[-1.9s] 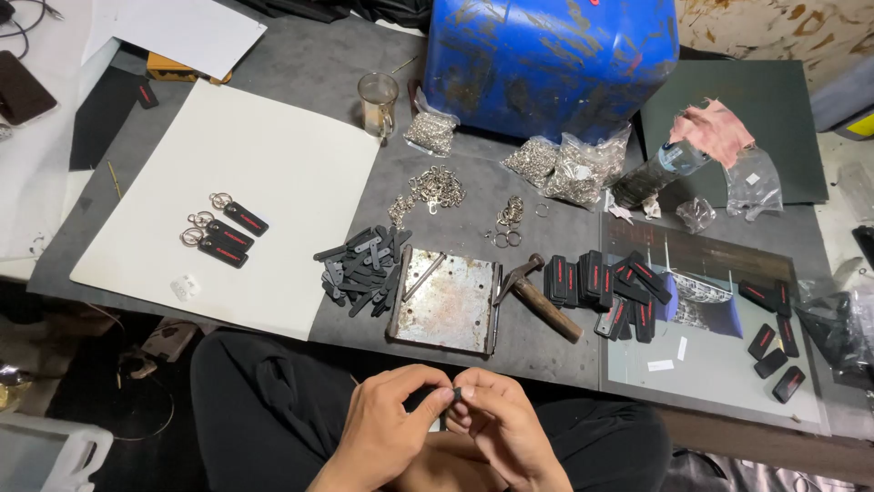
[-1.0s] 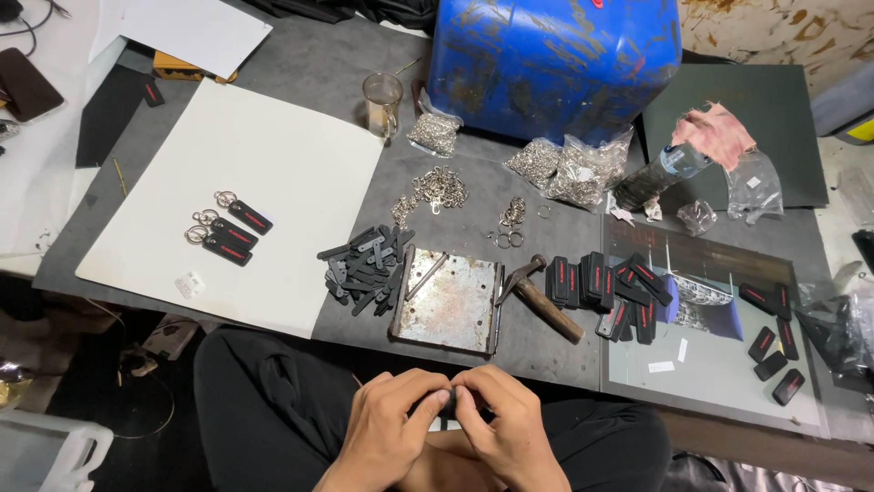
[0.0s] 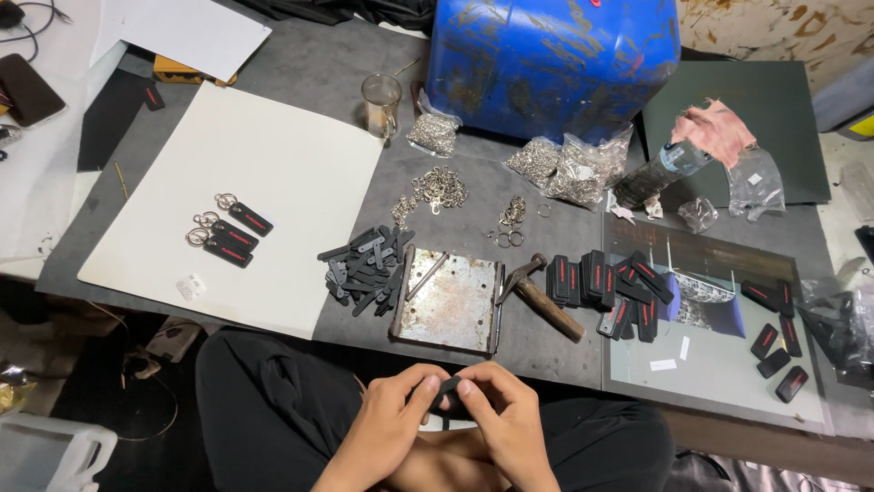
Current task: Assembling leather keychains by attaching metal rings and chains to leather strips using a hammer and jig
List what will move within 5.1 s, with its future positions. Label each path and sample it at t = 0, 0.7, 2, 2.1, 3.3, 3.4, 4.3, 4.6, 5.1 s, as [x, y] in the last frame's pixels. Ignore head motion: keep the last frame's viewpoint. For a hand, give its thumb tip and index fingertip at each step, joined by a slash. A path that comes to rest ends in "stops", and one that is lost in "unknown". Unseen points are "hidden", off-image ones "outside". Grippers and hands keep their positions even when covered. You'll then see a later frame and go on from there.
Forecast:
black leather key tag with strap: [440, 396] [429, 386] [411, 318] [411, 318] [386, 322] [393, 329] [415, 362] [420, 372] [425, 377]
metal key ring with chain: hidden hidden [435, 297] [434, 299] [414, 301] [420, 310] [443, 342] [445, 351] [446, 362]
left hand: [436, 379]/[452, 386] [433, 385]/[434, 409] [414, 318]/[419, 338] [413, 320]/[423, 333] [387, 324]/[398, 336] [393, 329]/[403, 346] [411, 363]/[414, 387] [416, 370]/[425, 390] [423, 377]/[419, 405]
right hand: [460, 382]/[453, 388] [472, 366]/[465, 374] [435, 303]/[429, 288] [430, 307]/[426, 289] [418, 306]/[419, 304] [423, 314]/[424, 313] [445, 345]/[446, 344] [443, 359]/[442, 356] [443, 376]/[434, 358]

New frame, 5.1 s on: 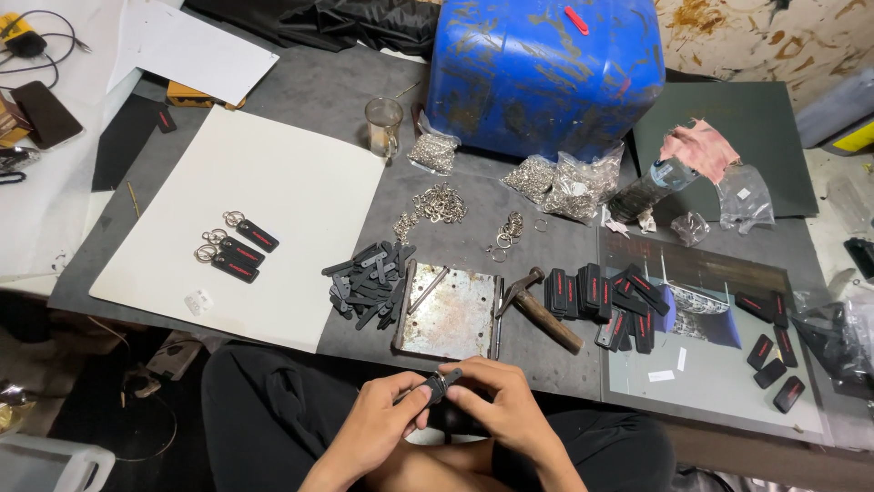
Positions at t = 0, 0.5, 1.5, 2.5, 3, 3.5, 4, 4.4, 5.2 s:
black leather key tag with strap: [432, 390] [431, 397] [437, 387] [442, 335] [444, 338] [441, 335] [438, 336] [445, 337] [446, 336]
metal key ring with chain: [452, 374] [458, 376] [468, 378] [464, 334] stops
left hand: [429, 389]/[426, 417] [435, 396]/[430, 425] [442, 383]/[435, 404] [440, 336]/[431, 325] [442, 335]/[433, 329] [439, 335]/[431, 331] [443, 334]/[432, 331] stops
right hand: [449, 388]/[440, 371] [450, 395]/[448, 392] [457, 385]/[458, 373] [459, 335]/[455, 331] [482, 317]/[472, 314] [459, 333]/[460, 337] [449, 303]/[451, 309] [425, 229]/[419, 218] [420, 230]/[422, 226]

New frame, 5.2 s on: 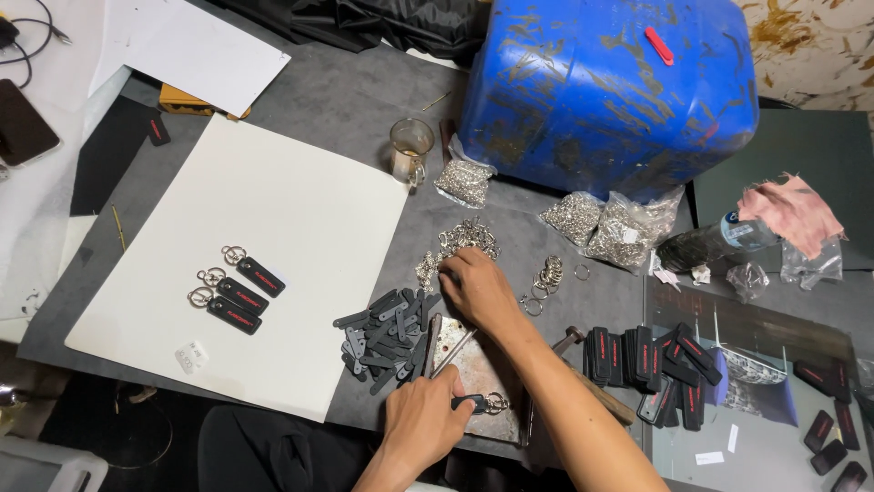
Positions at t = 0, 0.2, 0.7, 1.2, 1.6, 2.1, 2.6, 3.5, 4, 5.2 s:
thin metal punch rod: [453, 351] [453, 351] [453, 351] [453, 351] [453, 351] [453, 351] [453, 351] [453, 351] [460, 339] [490, 401]
left hand: [468, 401]/[454, 395] [467, 402]/[453, 395] [467, 404]/[452, 396] [463, 404]/[453, 397] [460, 405]/[453, 396] [457, 406]/[454, 396] [460, 405]/[454, 399] [471, 410]/[475, 391] [453, 356]/[444, 347] [481, 399]/[491, 399]
right hand: [443, 274]/[444, 269] [440, 269]/[445, 265] [479, 361]/[478, 365] [481, 411]/[480, 408] [477, 409]/[477, 410] [479, 403]/[484, 405] [487, 409]/[486, 390] [489, 412]/[489, 402] [483, 413]/[484, 394] [488, 412]/[491, 385]

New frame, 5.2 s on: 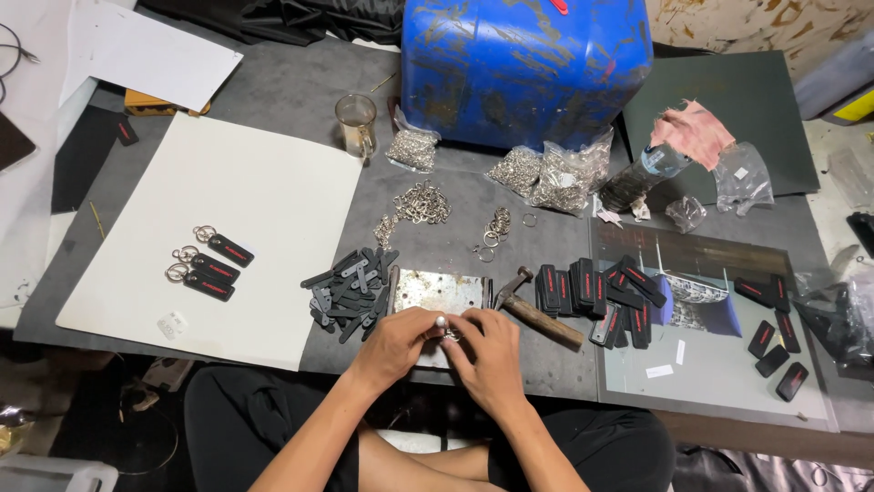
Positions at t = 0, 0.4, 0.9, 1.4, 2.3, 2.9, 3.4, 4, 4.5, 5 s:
black leather key tag with strap: [432, 338] [430, 333] [430, 333] [430, 333] [430, 333] [436, 332] [435, 356] [435, 413] [436, 431] [434, 432]
metal key ring with chain: hidden [451, 332] [451, 332] [451, 332] [451, 332] [454, 333] [464, 354] [450, 393] [440, 422] [449, 423]
thin metal punch rod: [441, 325] [440, 319] [438, 323] [441, 322] [428, 293] [422, 286] [414, 298] stops
wooden-handled claw hammer: [533, 316] [529, 310] [542, 305] [583, 397] [535, 325] [526, 314] [532, 322] stops
left hand: [435, 327]/[443, 324] [441, 323]/[450, 322] [432, 325]/[435, 327] [433, 321]/[438, 327] [431, 296]/[437, 298] [441, 334]/[432, 324] [446, 361]/[446, 351] [431, 409]/[445, 414] [432, 426]/[435, 442] [431, 430]/[445, 430]
right hand: [446, 341]/[447, 318] [525, 318]/[535, 303] [533, 332]/[539, 322] [524, 403]/[564, 435] [525, 346]/[539, 341] [537, 326]/[543, 306] [487, 380]/[498, 337] [469, 382]/[460, 381] [445, 406]/[434, 411] [451, 413]/[437, 399]

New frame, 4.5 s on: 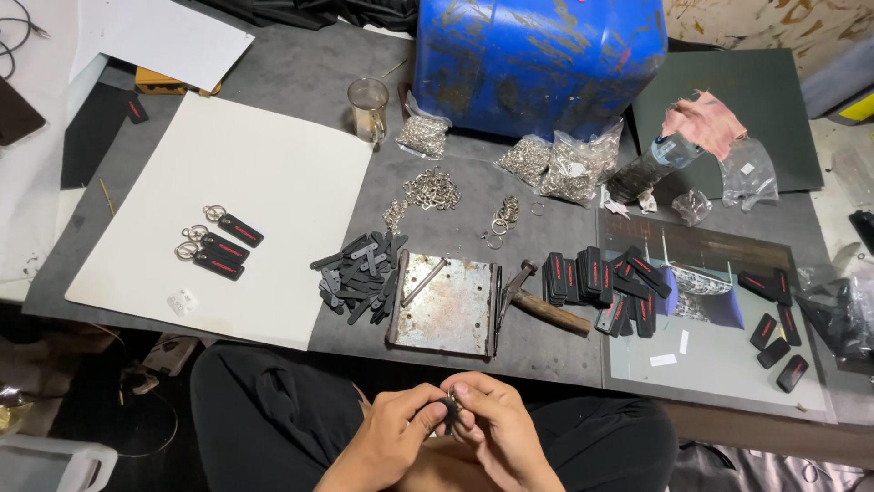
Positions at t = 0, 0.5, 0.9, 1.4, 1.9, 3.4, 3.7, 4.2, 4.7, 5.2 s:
black leather key tag with strap: [447, 410] [445, 411] [447, 418] [438, 392] [433, 390] [230, 243] [231, 234] stops
metal key ring with chain: [452, 400] [461, 401] [469, 409] [419, 361] [394, 371] [186, 227] [197, 222] stops
left hand: [444, 404]/[447, 420] [443, 407]/[457, 409] [452, 414]/[447, 435] [427, 385]/[442, 372] [385, 363]/[400, 362] [185, 223]/[190, 215] [182, 244]/[176, 229] [213, 290]/[212, 273] [392, 340]/[401, 334] [448, 351]/[454, 341]
right hand: [456, 386]/[444, 392] [462, 392]/[447, 380] [467, 398]/[467, 410] [438, 412]/[434, 410] [444, 396]/[438, 411] [249, 248]/[244, 262] [254, 248]/[259, 247] [256, 284]/[252, 269] [429, 360]/[423, 352] [576, 318]/[570, 313]

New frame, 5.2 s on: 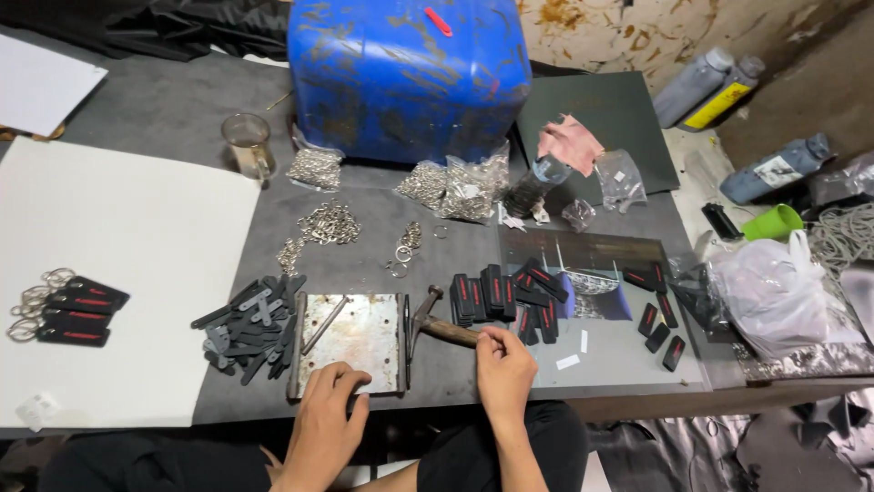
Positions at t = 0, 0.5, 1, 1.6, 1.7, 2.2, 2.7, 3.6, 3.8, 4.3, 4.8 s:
black leather tag with red lettering: hidden hidden [528, 359] [382, 422] [375, 425] [354, 435] [347, 351] [343, 352] [343, 352] [343, 352] [347, 345]
narrow black leather strip: hidden hidden hidden hidden hidden hidden [258, 415] [285, 391] [304, 406] [341, 404] [391, 392]
left hand: [362, 394]/[368, 383] [362, 401]/[370, 380] [367, 401]/[372, 375] [371, 420]/[382, 420] [366, 420]/[376, 426] [348, 428]/[353, 444] [272, 410]/[280, 399] [282, 398]/[287, 403] [286, 405]/[299, 403] [320, 413]/[327, 415] [362, 359]/[338, 354]
right hand: [486, 339]/[480, 334] [510, 333]/[520, 340] [521, 348]/[525, 355] [398, 410]/[388, 403] [389, 409]/[381, 420] [372, 403]/[371, 421] [340, 348]/[338, 335] [290, 388]/[293, 369] [317, 382]/[314, 386] [356, 398]/[352, 382] [388, 398]/[396, 382]

